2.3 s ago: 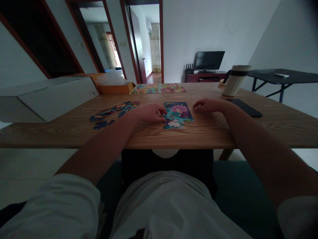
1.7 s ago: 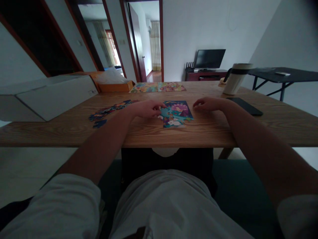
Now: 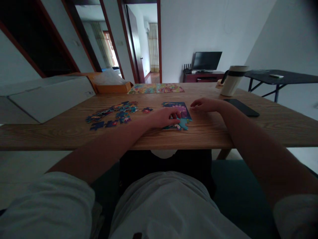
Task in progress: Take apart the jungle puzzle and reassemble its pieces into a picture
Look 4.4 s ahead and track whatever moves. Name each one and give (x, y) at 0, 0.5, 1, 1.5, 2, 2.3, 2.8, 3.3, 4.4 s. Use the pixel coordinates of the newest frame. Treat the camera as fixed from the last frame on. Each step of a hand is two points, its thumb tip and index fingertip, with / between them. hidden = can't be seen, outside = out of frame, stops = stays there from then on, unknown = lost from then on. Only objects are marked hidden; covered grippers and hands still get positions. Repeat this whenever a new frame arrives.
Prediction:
teal puzzle piece with orange patch: (182, 123) (183, 124) (178, 115) (162, 119) (166, 119) stops
left hand: (180, 122)/(180, 120) (182, 131)/(184, 125) (178, 121)/(178, 111) (161, 124)/(163, 115) (164, 124)/(165, 116) (166, 123)/(167, 119) (167, 125)/(167, 115) (167, 120)/(168, 117) (172, 120)/(171, 117)

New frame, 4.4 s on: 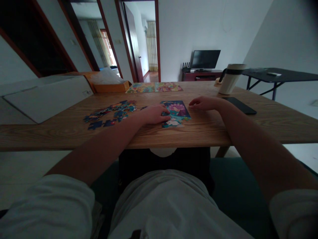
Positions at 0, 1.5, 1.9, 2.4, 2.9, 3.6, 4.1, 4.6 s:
teal and pink puzzle piece: hidden hidden hidden (133, 108) (146, 104) (156, 116) (159, 118) (159, 118)
left hand: (171, 118)/(170, 116) (158, 120)/(165, 121) (146, 108)/(152, 105) (132, 113)/(134, 105) (147, 105)/(148, 104) (159, 122)/(161, 115) (157, 122)/(162, 120) (158, 122)/(163, 120)

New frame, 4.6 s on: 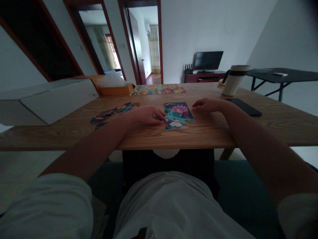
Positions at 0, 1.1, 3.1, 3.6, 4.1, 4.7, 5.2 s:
dark multicolored puzzle piece: hidden hidden (104, 110) (102, 105) (119, 109) hidden hidden
left hand: (161, 123)/(167, 122) (133, 103)/(132, 99) (112, 115)/(109, 106) (113, 109)/(108, 104) (125, 111)/(122, 104) unknown

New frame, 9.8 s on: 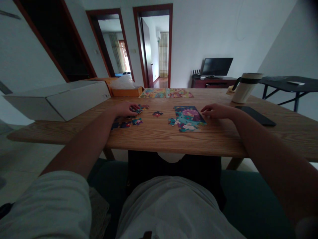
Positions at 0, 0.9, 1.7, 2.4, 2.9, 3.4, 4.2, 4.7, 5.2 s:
left hand: (138, 115)/(140, 110) (139, 108)/(136, 109) (137, 105)/(136, 104) (127, 101)/(129, 98) (118, 114)/(115, 111) (125, 130)/(127, 122) (134, 109)/(135, 108) (127, 109)/(127, 105) (124, 116)/(125, 108)

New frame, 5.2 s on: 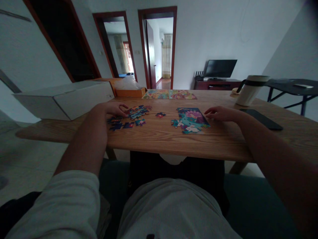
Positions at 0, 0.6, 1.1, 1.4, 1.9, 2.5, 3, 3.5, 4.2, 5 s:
reddish brown puzzle piece: (126, 111) (133, 104) (136, 110) (137, 111) (136, 113) hidden hidden hidden hidden hidden
green and yellow puzzle piece: hidden hidden hidden hidden hidden hidden (134, 112) (159, 115) (204, 122) (205, 127)
left hand: (127, 117)/(129, 108) (134, 105)/(134, 101) (137, 108)/(138, 104) (137, 110)/(137, 107) (138, 112)/(138, 106) (139, 119)/(138, 115) (134, 117)/(136, 112) unknown

